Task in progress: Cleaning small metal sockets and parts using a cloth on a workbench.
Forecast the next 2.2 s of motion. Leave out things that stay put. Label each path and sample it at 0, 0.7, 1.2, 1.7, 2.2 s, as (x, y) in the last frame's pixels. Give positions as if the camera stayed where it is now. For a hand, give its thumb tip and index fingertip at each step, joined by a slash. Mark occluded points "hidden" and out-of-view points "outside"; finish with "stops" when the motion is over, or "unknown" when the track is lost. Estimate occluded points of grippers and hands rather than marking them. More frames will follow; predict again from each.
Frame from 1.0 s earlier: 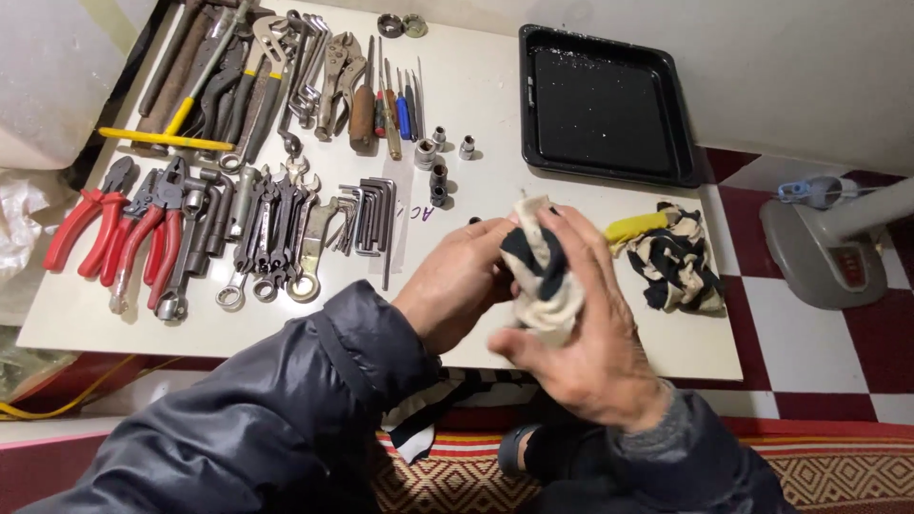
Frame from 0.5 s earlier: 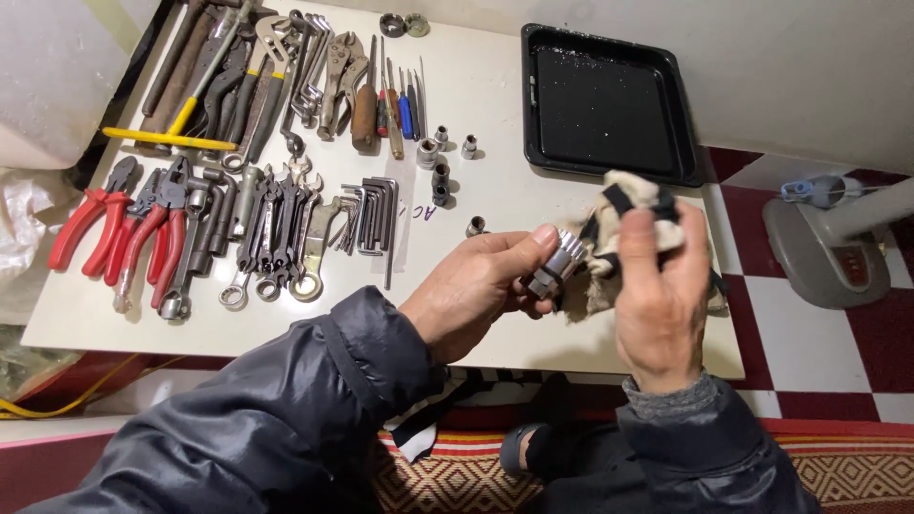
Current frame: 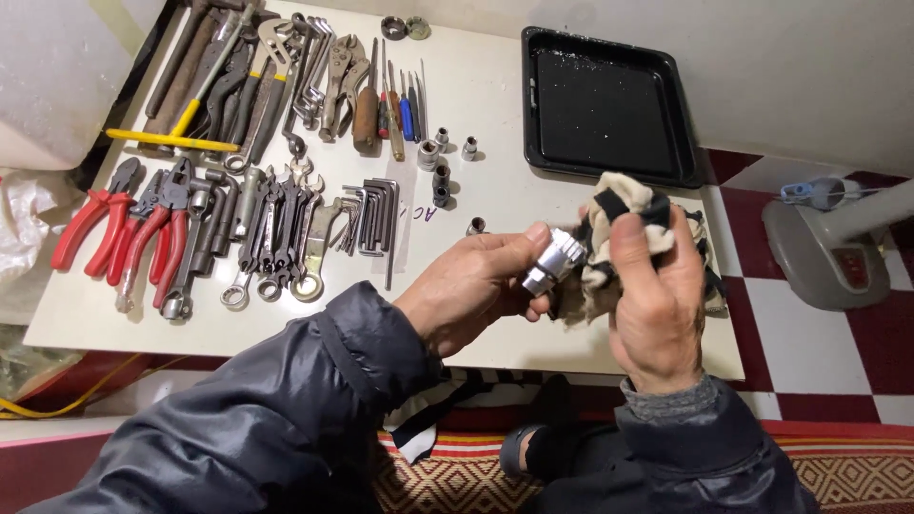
black and cream cloth: (617, 231) (593, 255) (587, 243) (591, 253) (604, 256)
large chrome socket: (554, 261) (544, 255) (548, 238) (547, 248) (573, 253)
left hand: (544, 226)/(568, 266) (542, 220)/(556, 256) (548, 238)/(569, 251) (540, 230)/(562, 251) (562, 256)/(576, 265)
right hand: (617, 221)/(603, 193) (584, 267)/(614, 218) (568, 251)/(592, 224) (607, 260)/(608, 216) (613, 234)/(598, 219)

